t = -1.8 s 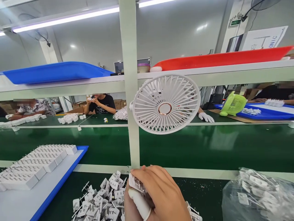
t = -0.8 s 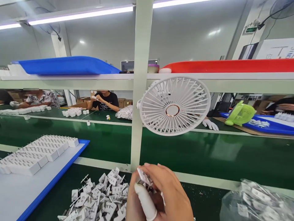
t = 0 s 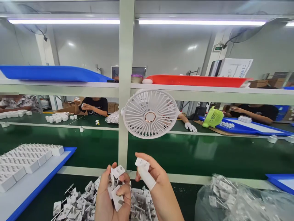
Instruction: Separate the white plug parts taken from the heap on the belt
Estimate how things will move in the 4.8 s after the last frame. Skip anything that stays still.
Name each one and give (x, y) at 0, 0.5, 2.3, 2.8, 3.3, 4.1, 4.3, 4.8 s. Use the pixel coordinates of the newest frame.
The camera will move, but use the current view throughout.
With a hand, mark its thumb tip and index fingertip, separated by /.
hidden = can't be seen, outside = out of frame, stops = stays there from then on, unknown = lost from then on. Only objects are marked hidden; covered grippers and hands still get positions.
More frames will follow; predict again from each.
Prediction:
bunch of white plug parts: (116, 187) (94, 178) (122, 183) (131, 187) (137, 188) (129, 189) (128, 187) (131, 191)
white plug part: (142, 164) (132, 176) hidden hidden hidden hidden hidden hidden
left hand: (112, 166)/(114, 164) (90, 162)/(92, 157) (111, 168)/(111, 162) (27, 168)/(30, 157) (26, 167)/(30, 161) (123, 166)/(131, 170) (123, 164)/(129, 168) (126, 166)/(132, 170)
right hand: (138, 160)/(135, 153) (127, 181)/(122, 166) (128, 193)/(117, 179) unknown

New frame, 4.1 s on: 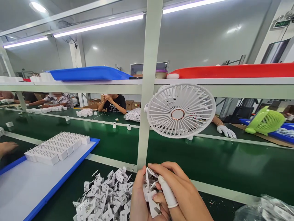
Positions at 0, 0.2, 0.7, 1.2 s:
bunch of white plug parts: (152, 190) (150, 189) (155, 193) (153, 197)
left hand: (145, 166)/(154, 172) (145, 164)/(152, 169) (148, 167)/(155, 172) (147, 171)/(151, 173)
right hand: (163, 189)/(147, 170) (160, 185)/(146, 170) (163, 188)/(157, 174) (170, 189)/(157, 175)

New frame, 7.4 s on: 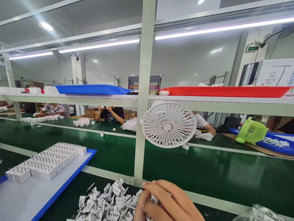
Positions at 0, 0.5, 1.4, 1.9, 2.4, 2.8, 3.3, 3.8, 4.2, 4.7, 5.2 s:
bunch of white plug parts: hidden (146, 201) (141, 194) (149, 201) (155, 211) (145, 187) (136, 184) (137, 184) (120, 177) (135, 183) (136, 185)
white plug part: hidden (148, 192) (159, 184) (165, 179) (168, 181) (160, 175) (155, 175) (151, 177) hidden hidden hidden

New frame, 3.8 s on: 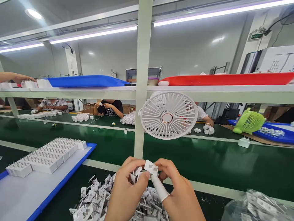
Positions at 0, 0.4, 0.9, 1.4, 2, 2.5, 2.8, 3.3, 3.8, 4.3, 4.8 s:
bunch of white plug parts: (136, 175) (120, 169) (134, 174) (136, 176) (141, 180) (144, 185) (143, 184) (141, 184) (134, 182) (133, 179) (131, 177)
white plug part: hidden hidden hidden hidden hidden hidden hidden (148, 181) (157, 175) (150, 175) (147, 174)
left hand: (146, 167)/(150, 164) (129, 159)/(128, 156) (129, 157)/(136, 157) (132, 164)/(136, 163) (137, 165)/(140, 165) (137, 172)/(140, 171) (138, 170)/(141, 169) (137, 171)/(141, 171) (130, 166)/(134, 166) (128, 164)/(132, 164) (127, 162)/(131, 162)
right hand: (158, 178)/(152, 167) (150, 207)/(136, 200) (142, 188)/(139, 175) (148, 182)/(141, 184) (155, 184)/(150, 185) (155, 173)/(153, 178) (150, 182)/(145, 176) (148, 184)/(142, 172) (152, 179)/(152, 174) (151, 172)/(151, 164) (153, 174)/(147, 166)

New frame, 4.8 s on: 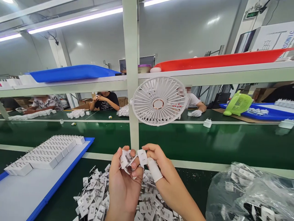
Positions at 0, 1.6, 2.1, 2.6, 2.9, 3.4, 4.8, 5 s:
bunch of white plug parts: (128, 162) (130, 160) (102, 157) (125, 160) (140, 161) (140, 164) (122, 162) (131, 164)
white plug part: hidden hidden hidden hidden hidden hidden (124, 160) (132, 161)
left hand: (123, 149)/(127, 148) (123, 148)/(128, 148) (98, 149)/(100, 145) (119, 149)/(123, 147) (131, 147)/(135, 148) (135, 148)/(139, 151) (121, 144)/(128, 151) (128, 145)/(136, 149)
right hand: (148, 156)/(142, 150) (150, 165)/(137, 150) unknown

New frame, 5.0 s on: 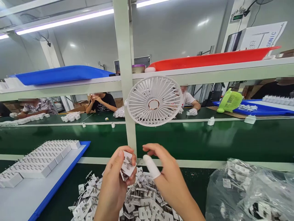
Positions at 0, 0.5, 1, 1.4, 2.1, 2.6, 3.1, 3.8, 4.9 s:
bunch of white plug parts: (127, 168) (138, 175) (126, 170) (123, 172) (122, 170) (126, 172) (124, 169) (107, 175) (121, 170)
white plug part: (128, 166) (144, 158) (140, 160) (138, 165) hidden hidden hidden hidden hidden
white plug part: hidden hidden hidden hidden hidden hidden (128, 158) (118, 174) hidden
left hand: (124, 148)/(132, 152) (137, 153)/(144, 164) (137, 156)/(137, 169) (138, 164)/(134, 179) (119, 148)/(128, 149) (125, 149)/(131, 150) (124, 149)/(131, 155) (118, 169)/(119, 178) (123, 151)/(126, 144)
right hand: (147, 161)/(139, 151) (148, 159)/(148, 165) (154, 153)/(147, 161) (147, 156)/(146, 164) (126, 180)/(121, 163) (130, 173)/(126, 170) (134, 165)/(131, 160) (141, 164)/(130, 160) (135, 166)/(128, 157)

